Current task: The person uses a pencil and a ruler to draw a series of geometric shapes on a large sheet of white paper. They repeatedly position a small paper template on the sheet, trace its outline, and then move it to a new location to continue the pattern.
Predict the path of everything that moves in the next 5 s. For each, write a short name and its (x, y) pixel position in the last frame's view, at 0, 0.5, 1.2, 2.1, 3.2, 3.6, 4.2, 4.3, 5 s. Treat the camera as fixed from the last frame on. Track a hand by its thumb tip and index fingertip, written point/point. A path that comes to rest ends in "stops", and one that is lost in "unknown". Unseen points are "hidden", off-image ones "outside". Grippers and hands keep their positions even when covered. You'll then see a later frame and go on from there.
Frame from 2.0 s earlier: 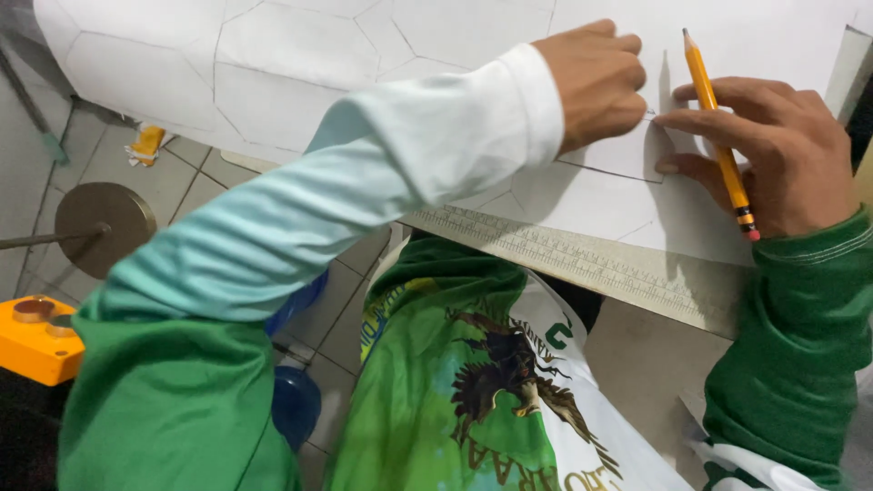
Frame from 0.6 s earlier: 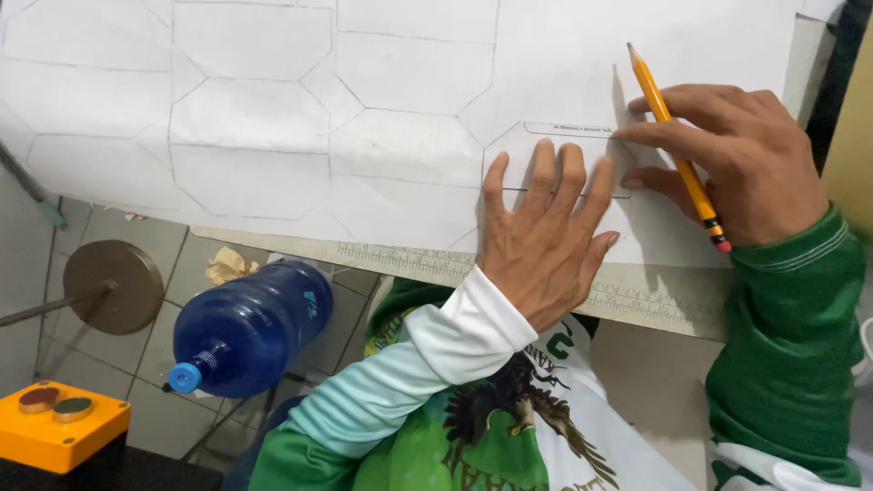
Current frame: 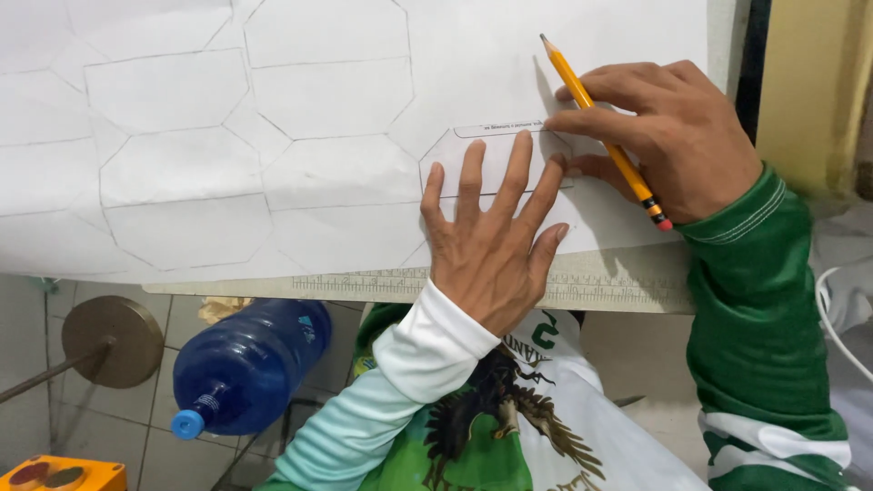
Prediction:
yellow pencil with red eraser: (604, 131) (698, 176) (626, 248) (653, 220) (726, 212) (637, 101) (585, 96) (587, 97) (665, 87)
right hand: (564, 160)/(555, 120) (664, 155)/(637, 97) (603, 215)/(604, 183) (613, 193)/(616, 160) (667, 187)/(658, 155) (568, 110)/(565, 89) (508, 105)/(509, 98) (518, 110)/(514, 99) (589, 85)/(594, 69)

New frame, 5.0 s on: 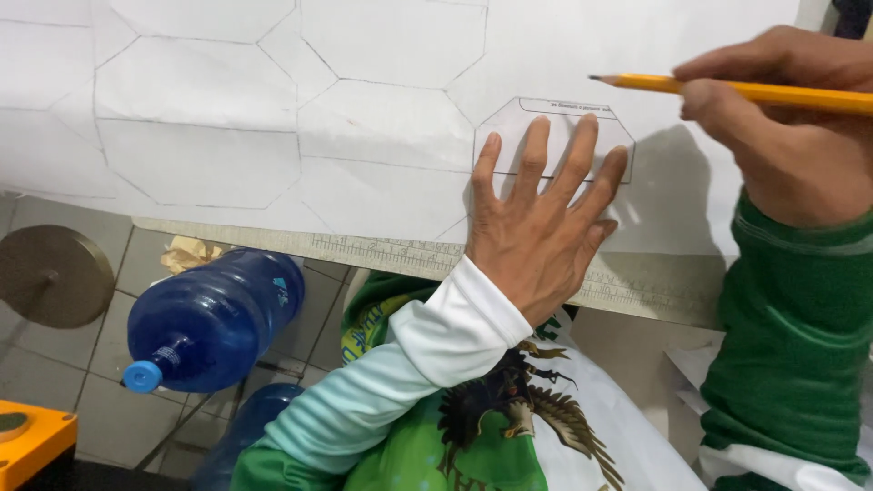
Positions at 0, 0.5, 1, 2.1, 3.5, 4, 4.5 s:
yellow pencil with red eraser: (764, 93) (626, 44) (619, 49) (677, 163) (717, 158) (752, 176) (755, 181)
small white paper template: (555, 140) (558, 144) (557, 143) (548, 141) (640, 107) (637, 115) (650, 118)
left hand: (609, 222)/(620, 146) (610, 224)/(619, 154) (610, 226)/(622, 156) (601, 216)/(612, 157) (457, 92)/(489, 69) unknown
right hand: (680, 77)/(685, 61) (532, 71)/(547, 71) (526, 78)/(541, 77) (624, 163)/(642, 159) (683, 163)/(690, 140) (728, 188)/(714, 142) (729, 171)/(715, 137)

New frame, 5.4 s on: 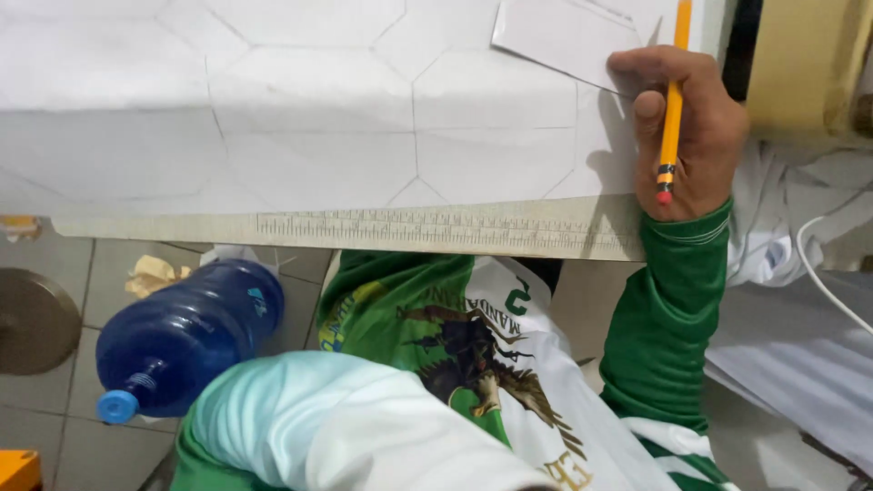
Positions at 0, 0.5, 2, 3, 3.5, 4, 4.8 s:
yellow pencil with red eraser: (674, 93) (676, 93) outside outside outside outside outside
small white paper template: (570, 38) (570, 38) (503, 33) (484, 24) stops
left hand: outside (620, 465)/(603, 451) (428, 160)/(426, 118) (416, 24)/outside outside (419, 7)/outside (434, 19)/outside
right hand: (648, 107)/(627, 69) (645, 94)/(630, 64) outside (531, 54)/outside stops

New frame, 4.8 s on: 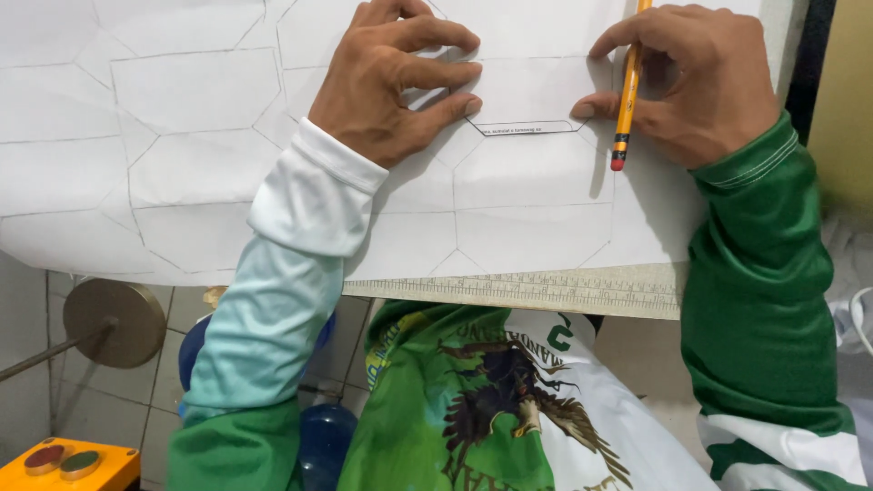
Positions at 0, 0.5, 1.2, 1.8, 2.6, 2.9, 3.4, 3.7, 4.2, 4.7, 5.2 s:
left hand: (483, 99)/(474, 83) (483, 100)/(473, 83) (482, 102)/(468, 87) (508, 122)/(494, 143) (499, 158)/(511, 134) (501, 154)/(510, 134) (469, 99)/(489, 104) (456, 103)/(489, 107) (473, 100)/(490, 107) (470, 97)/(486, 112) (472, 98)/(485, 113)
right hand: (570, 116)/(607, 54) (570, 119)/(609, 55) (575, 120)/(610, 53) (577, 118)/(610, 54) (585, 125)/(608, 59) (585, 126)/(610, 61) (577, 119)/(610, 57) stops

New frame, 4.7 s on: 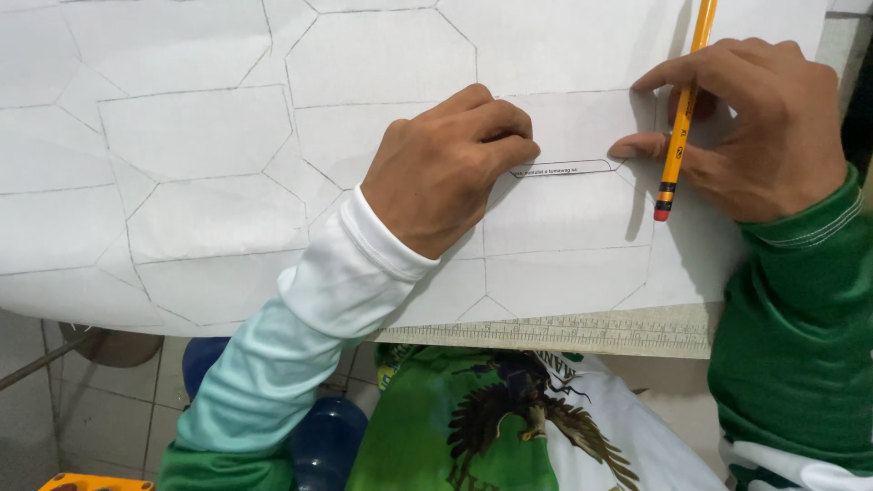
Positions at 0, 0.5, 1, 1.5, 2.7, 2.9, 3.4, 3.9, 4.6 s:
yellow pencil with red eraser: (686, 93) (685, 95) (687, 90) (687, 103) (684, 95) (679, 96) (701, 94) (860, 138) (763, 216)
small white paper template: (565, 131) (563, 131) (561, 134) (559, 138) (586, 131) (589, 128) (584, 128) (594, 127) (597, 119)
left hand: (500, 142)/(518, 159) (502, 142)/(517, 159) (511, 149)/(515, 166) (582, 246)/(542, 151) (538, 162)/(589, 147) (573, 157)/(575, 142) (558, 151)/(603, 131) (578, 155)/(621, 139) (565, 161)/(610, 148)
right hand: (609, 154)/(653, 84) (609, 154)/(653, 87) (610, 156)/(648, 91) (620, 164)/(652, 98) (608, 153)/(649, 90) (605, 151)/(649, 90) (645, 128)/(661, 83) (810, 99)/(799, 54) (721, 184)/(732, 146)

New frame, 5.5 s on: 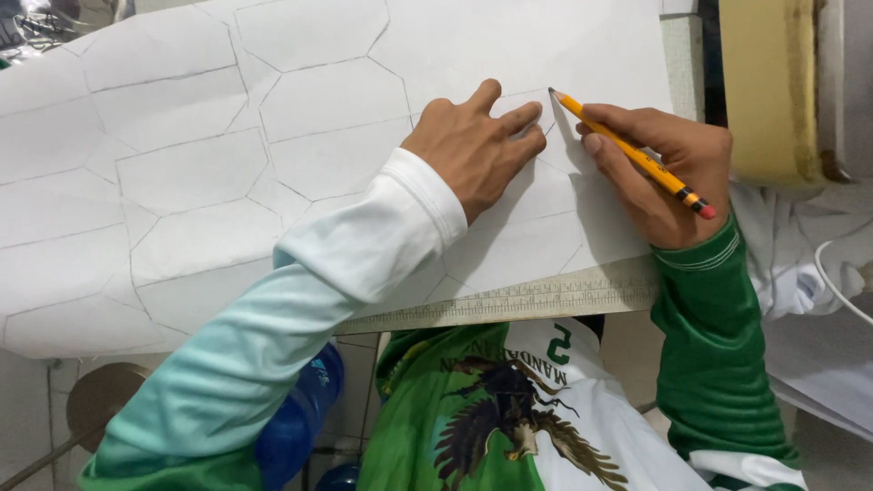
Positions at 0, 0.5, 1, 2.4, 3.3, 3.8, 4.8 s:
yellow pencil with red eraser: (632, 153) (719, 203) (679, 96) (586, 142) (591, 132) (593, 135) (593, 140)
small white paper template: (507, 116) (507, 115) (510, 116) (502, 112) (490, 128) stops
left hand: (497, 148)/(523, 136) (489, 137)/(512, 146) (491, 137)/(501, 153) (510, 140)/(520, 132) (471, 153)/(485, 123) (431, 144)/(431, 155) (433, 146)/(433, 157)
right hand: (591, 137)/(590, 106) (662, 172)/(668, 142) (611, 111)/(602, 121) (574, 122)/(544, 121) (563, 125)/(545, 123) stops

